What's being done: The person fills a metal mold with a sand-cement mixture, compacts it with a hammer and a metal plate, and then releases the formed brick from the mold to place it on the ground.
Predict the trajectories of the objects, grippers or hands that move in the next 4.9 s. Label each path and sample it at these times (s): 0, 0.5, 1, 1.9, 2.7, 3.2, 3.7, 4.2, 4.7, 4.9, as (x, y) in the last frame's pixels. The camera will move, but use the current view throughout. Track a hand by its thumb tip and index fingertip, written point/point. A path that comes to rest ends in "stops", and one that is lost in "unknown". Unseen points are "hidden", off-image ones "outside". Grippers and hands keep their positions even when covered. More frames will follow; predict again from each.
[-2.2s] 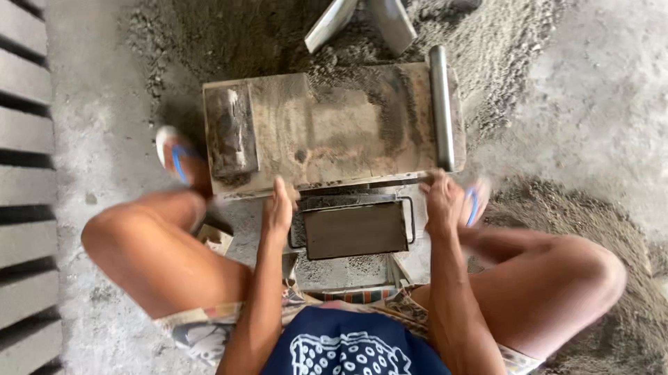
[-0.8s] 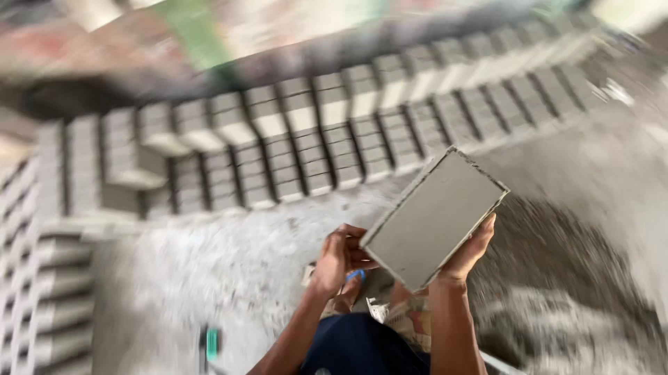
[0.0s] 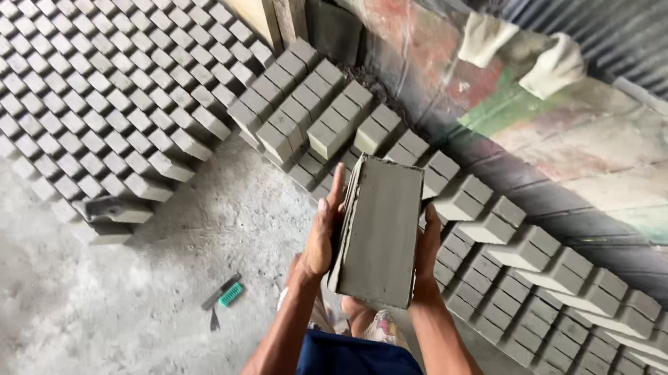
gray cement brick: (379, 231) (303, 131) (306, 146) (309, 168) (309, 153) (309, 153) hidden hidden hidden hidden
black rectangular base plate: (336, 231) hidden hidden (301, 180) (265, 164) (367, 267) outside outside outside outside
left hand: (327, 200)/(344, 166) (287, 119)/(299, 115) (296, 136)/(303, 140) (302, 130)/(305, 137) (263, 153)/(272, 155) (371, 245)/(399, 245) outside outside outside outside
right hand: (420, 211)/(403, 203) (323, 142)/(329, 135) (320, 149)/(315, 146) (318, 198)/(321, 195) (302, 170)/(290, 161) (408, 362)/(406, 297) outside outside outside outside

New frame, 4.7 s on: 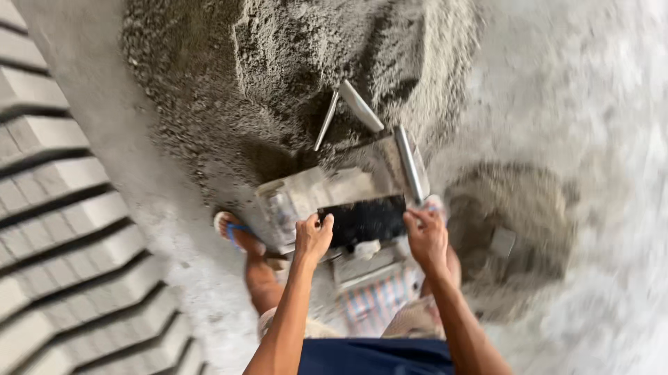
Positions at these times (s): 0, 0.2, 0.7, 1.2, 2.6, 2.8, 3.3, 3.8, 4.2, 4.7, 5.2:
black rectangular base plate: (362, 221) (368, 199) (353, 172) (355, 197) (357, 190) stops
metal brick mold with handles: (367, 261) (367, 261) (367, 261) (367, 261) (374, 252) (372, 232) (358, 188) stops
flat gray scooping paddle: (327, 120) (327, 120) (327, 120) (327, 120) (327, 120) (327, 120) (327, 120) (320, 100) (321, 104) (288, 127) (302, 125)
flat gray scooping paddle: (361, 106) (361, 106) (361, 106) (361, 106) (361, 106) (361, 106) (361, 106) (370, 93) (353, 101) (350, 103) (359, 107)
left hand: (327, 219)/(322, 231) (348, 209)/(335, 209) (348, 189)/(325, 184) (332, 205)/(327, 205) (326, 258)/(328, 267) (314, 245)/(320, 248) (308, 193)/(306, 196) (319, 117)/(316, 114) (312, 117)/(311, 114) (296, 138)/(297, 143) (310, 139)/(302, 133)
right hand: (401, 217)/(405, 211) (395, 202)/(398, 195) (372, 178)/(380, 167) (380, 191)/(379, 187) (414, 229)/(418, 241) (424, 208)/(418, 219) (406, 164)/(404, 168) (383, 95)/(379, 96) (362, 109)/(366, 109) (351, 111)/(353, 122) (356, 114)/(361, 113)

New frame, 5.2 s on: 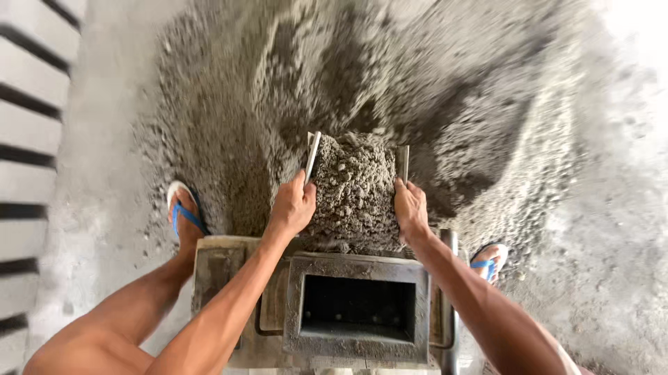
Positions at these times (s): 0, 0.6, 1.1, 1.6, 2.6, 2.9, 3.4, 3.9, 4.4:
flat gray scooping paddle: (311, 167) (339, 311) (365, 318) (323, 221) (325, 295) (332, 304) (374, 326) (315, 284) (363, 318)
flat gray scooping paddle: (403, 177) outside outside (431, 288) outside outside outside (404, 348) outside
left hand: (313, 190)/(307, 179) (324, 268)/(329, 251) (335, 284)/(347, 273) (309, 228)/(312, 211) (306, 319)/(305, 292) (327, 340)/(317, 311) (333, 310)/(367, 299) (314, 329)/(304, 296) (329, 315)/(357, 297)
right hand: (397, 183)/(403, 187) (447, 269)/(436, 285) (445, 374)/outside (438, 275)/(437, 264) (400, 334)/(378, 310) (416, 358)/(415, 313) (397, 343)/(389, 335) (430, 345)/(418, 312) outside

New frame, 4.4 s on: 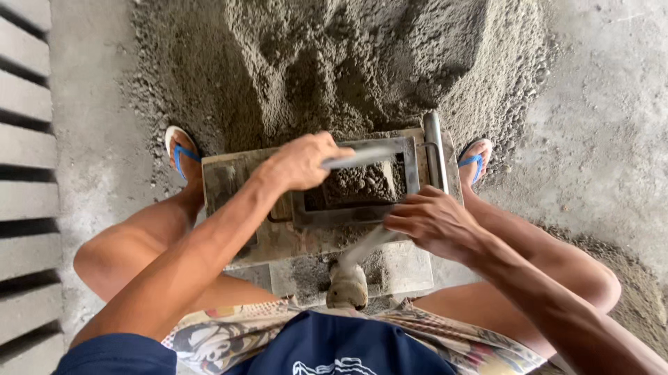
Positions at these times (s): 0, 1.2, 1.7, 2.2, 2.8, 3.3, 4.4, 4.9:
flat gray scooping paddle: (353, 158) (324, 67) stops
flat gray scooping paddle: (368, 243) (379, 42) (387, 57) stops
steel cylindrical rod: (437, 170) (437, 170) (437, 170) (437, 170) (437, 170) (437, 170) (475, 151) (406, 223)
wooden press block with handle: hidden hidden hidden hidden (188, 318) (102, 281) (368, 167) (363, 174)
left hand: (325, 169)/(347, 155) (307, 75)/(296, 83) (265, 169)/(265, 169) (249, 161)/(239, 160) (195, 300)/(189, 293) (103, 286)/(86, 273) (405, 189)/(385, 163) (348, 213)/(327, 149)
right hand: (401, 219)/(392, 223) (383, 71)/(399, 59) (436, 160)/(435, 152) (402, 148)/(410, 135) (138, 295)/(143, 291) (101, 224)/(106, 226) (466, 139)/(467, 156) (395, 202)/(398, 208)

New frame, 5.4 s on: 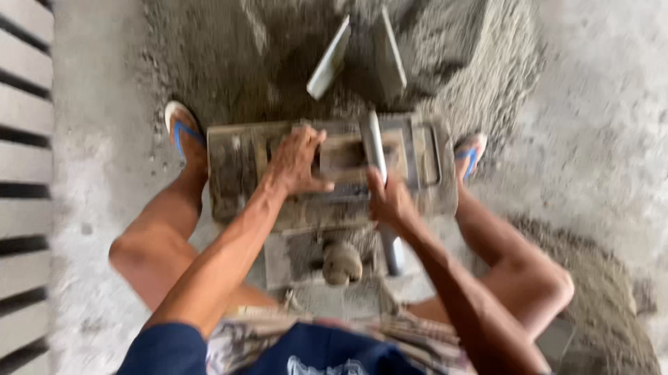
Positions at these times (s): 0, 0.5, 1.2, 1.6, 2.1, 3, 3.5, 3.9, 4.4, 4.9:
steel cylindrical rod: (382, 192) (386, 193) (417, 155) (399, 177) (384, 152) (441, 194) (417, 163) stops
wooden press block with handle: (350, 156) (351, 154) (351, 163) (353, 160) (351, 157) (361, 156) (360, 157) (224, 145) (138, 298) hidden
left hand: (332, 199)/(325, 144) (334, 198)/(324, 143) (331, 200)/(324, 145) (332, 196)/(325, 142) (334, 204)/(324, 150) (377, 187)/(365, 148) (371, 181)/(370, 151) (252, 168)/(238, 130) (173, 297)/(149, 286) (155, 165)/(147, 147)
right hand: (378, 177)/(373, 199) (380, 169)/(373, 194) (412, 141)/(401, 165) (392, 153)/(391, 179) (376, 164)/(379, 180) (436, 172)/(434, 200) (407, 176)/(394, 146) (274, 151)/(255, 117) (169, 290)/(148, 278) (208, 199)/(191, 186)

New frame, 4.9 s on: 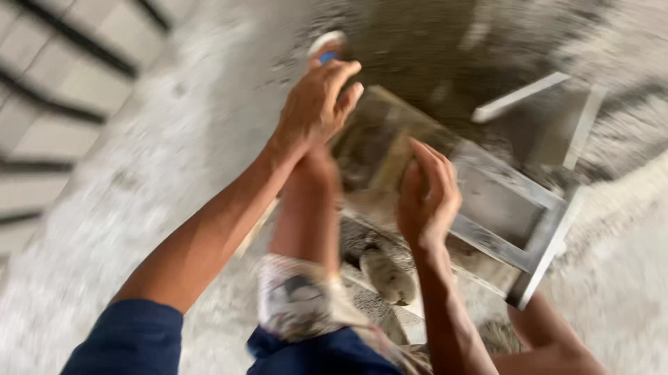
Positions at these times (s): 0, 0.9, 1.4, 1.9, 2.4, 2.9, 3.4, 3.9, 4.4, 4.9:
flat metal trowel plate: outside outside outside outside outside outside outside (657, 274) (505, 208) (592, 235)
left hand: (357, 100)/(358, 76) (570, 213)/(583, 206) outside outside outside outside (597, 214)/(606, 203) (494, 190)/(506, 171) (477, 168)/(488, 147) (494, 186)/(507, 164)
right hand: (415, 172)/(411, 151) (597, 226)/(606, 223) outside outside outside outside (618, 339)/(633, 346) (599, 274)/(616, 280) (492, 215)/(532, 199) (563, 238)/(592, 229)

